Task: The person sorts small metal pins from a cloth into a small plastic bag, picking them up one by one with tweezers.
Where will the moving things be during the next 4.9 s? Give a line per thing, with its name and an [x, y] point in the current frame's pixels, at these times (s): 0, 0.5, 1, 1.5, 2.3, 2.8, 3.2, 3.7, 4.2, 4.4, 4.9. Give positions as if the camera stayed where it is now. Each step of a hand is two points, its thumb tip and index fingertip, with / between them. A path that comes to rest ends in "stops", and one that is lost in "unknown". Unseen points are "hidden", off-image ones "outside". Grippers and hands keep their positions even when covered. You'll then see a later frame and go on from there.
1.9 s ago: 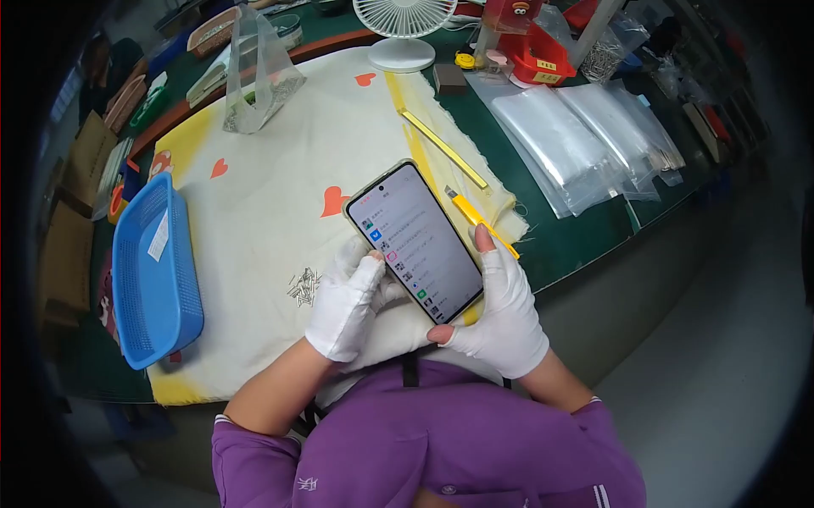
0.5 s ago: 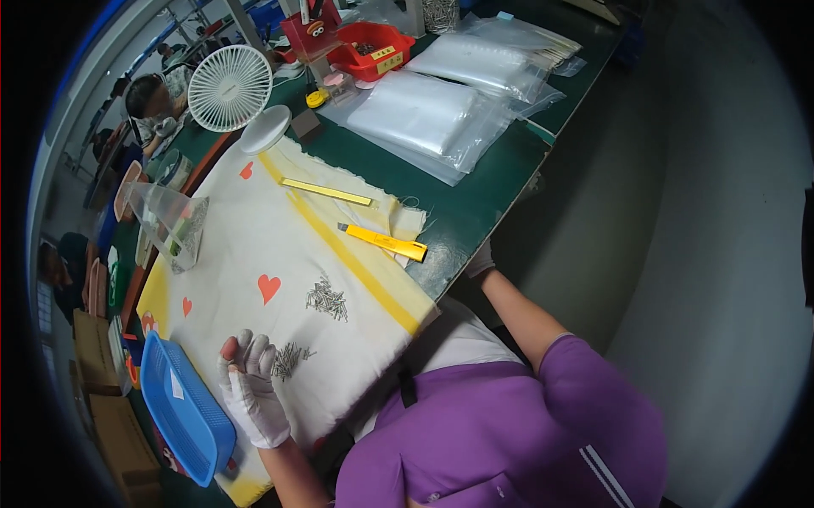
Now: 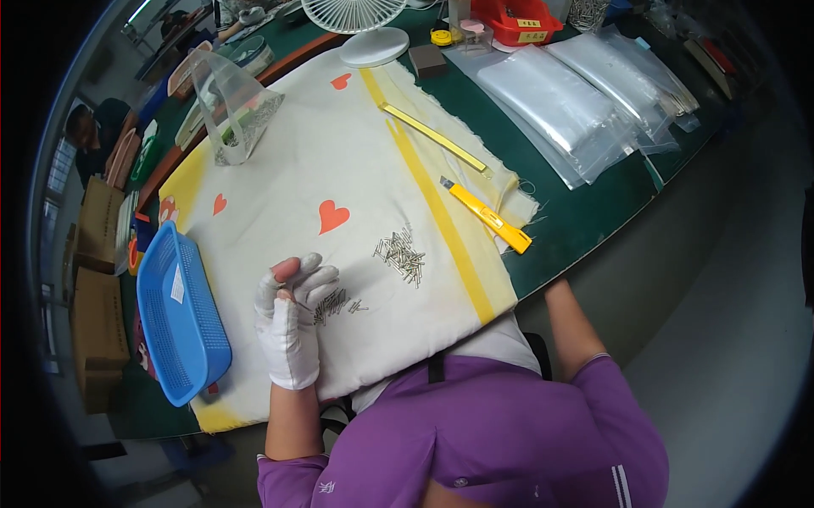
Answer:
yellow utility knife: [487, 216] [487, 216] [489, 215] [508, 201] [432, 318] [431, 318] [433, 316] [448, 314] [430, 316] stops
left hand: [280, 295]/[292, 260] [365, 304]/[360, 296] [398, 283]/[391, 279] [389, 290]/[386, 289] [398, 322]/[394, 317] [401, 323]/[396, 319] [389, 320]/[385, 319] [381, 286]/[385, 274] [394, 319]/[391, 318] stops
right hand: [511, 245]/[505, 225] [522, 255]/[526, 231] [516, 281]/[509, 249] [515, 230]/[520, 197] [472, 354]/[444, 320] [473, 356]/[441, 322] [470, 349]/[443, 317] [478, 343]/[454, 311] [468, 353]/[440, 316] stops

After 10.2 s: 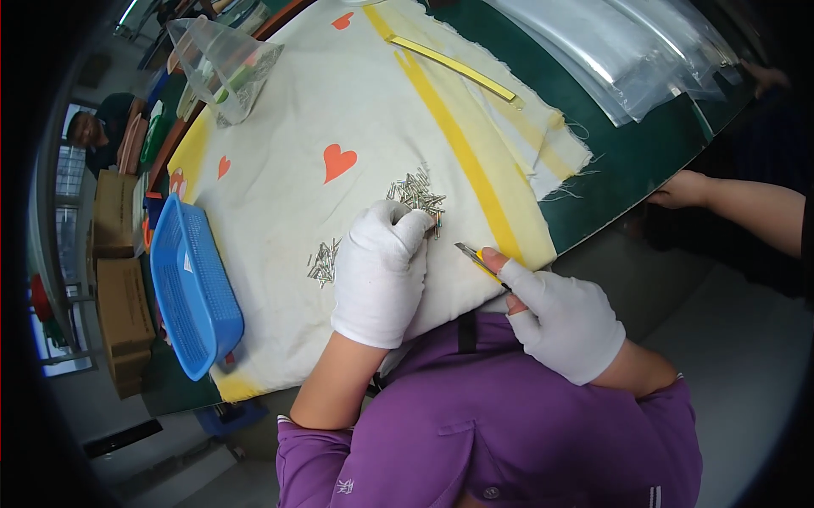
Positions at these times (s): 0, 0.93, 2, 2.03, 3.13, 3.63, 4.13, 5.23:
yellow utility knife: [482, 260] [460, 272] [471, 264] [467, 264] [451, 269] [448, 269] [486, 250] [452, 269]
left hand: [417, 235]/[424, 224] [419, 275]/[414, 272] [406, 249]/[406, 237] [408, 251]/[405, 240] [419, 269]/[409, 268] [416, 268]/[408, 267] [368, 264]/[366, 258] [412, 269]/[408, 268]
right hand: [515, 304]/[489, 256] [500, 322]/[465, 272] [509, 310]/[477, 265] [509, 309]/[476, 264] [495, 322]/[460, 270] [497, 324]/[459, 276] [521, 297]/[496, 249] [497, 320]/[459, 269]

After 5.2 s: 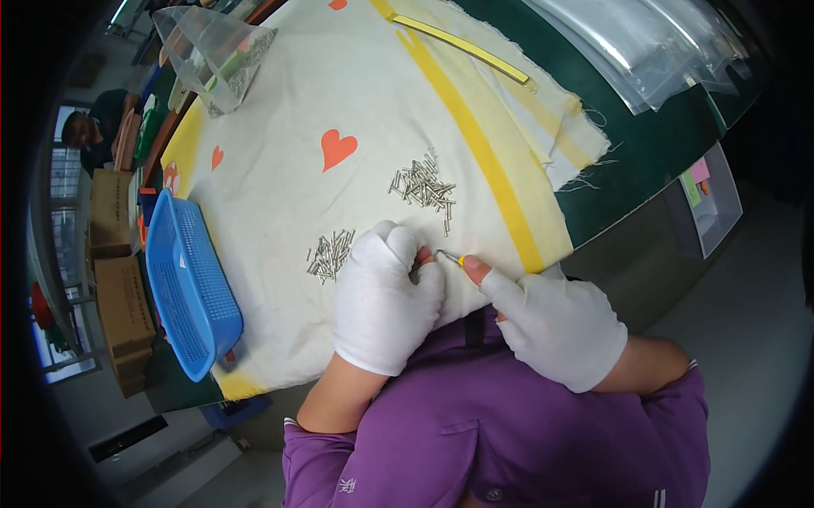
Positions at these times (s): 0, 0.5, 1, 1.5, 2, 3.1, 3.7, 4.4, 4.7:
yellow utility knife: [462, 262] [460, 259] [493, 243] [480, 250] [462, 259] [454, 258] [487, 247] [461, 255] [458, 256]
left hand: [419, 262]/[415, 261] [424, 258]/[414, 256] [369, 264]/[357, 259] [424, 241]/[416, 239] [423, 258]/[415, 259] [421, 256]/[414, 258] [439, 235]/[427, 229] [426, 255]/[419, 254] [426, 256]/[419, 255]
right hand: [508, 315]/[470, 262] [505, 313]/[468, 262] [533, 289]/[507, 242] [519, 296]/[490, 248] [503, 312]/[473, 261] [504, 313]/[462, 260] [523, 291]/[498, 243] [503, 315]/[472, 257] [506, 320]/[470, 260]

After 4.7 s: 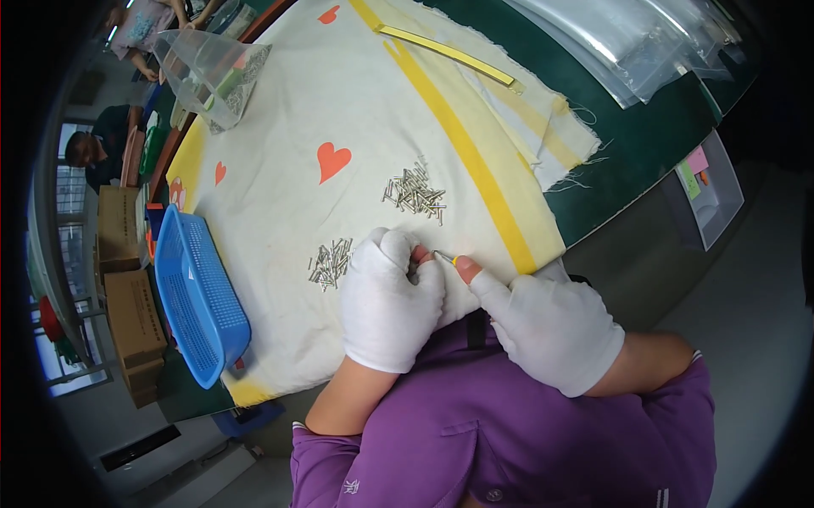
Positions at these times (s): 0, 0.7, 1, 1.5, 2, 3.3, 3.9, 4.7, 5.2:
yellow utility knife: [454, 260] [454, 260] [455, 267] [457, 259] [452, 258] [483, 255] [479, 253] [466, 259] [465, 261]
left hand: [423, 261]/[415, 260] [419, 259]/[411, 258] [420, 254]/[410, 249] [424, 260]/[416, 259] [423, 261]/[414, 260] [394, 207]/[392, 196] [411, 227]/[412, 214] [429, 259]/[421, 259] [429, 260]/[420, 261]
right hand: [505, 322]/[465, 263] [504, 313]/[462, 262] [503, 317]/[464, 266] [501, 312]/[464, 260] [504, 313]/[462, 261] [514, 299]/[489, 246] [521, 293]/[491, 250] [511, 309]/[473, 260] [510, 311]/[474, 260]

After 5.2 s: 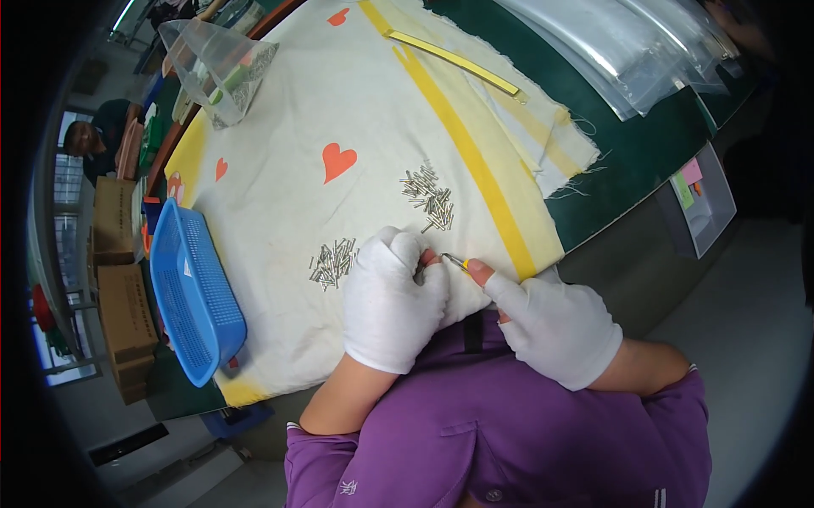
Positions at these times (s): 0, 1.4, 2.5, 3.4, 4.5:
left hand: [430, 263]/[421, 263] [422, 236]/[415, 233] [421, 260]/[414, 260] [421, 255]/[415, 253] [427, 253]/[418, 248]

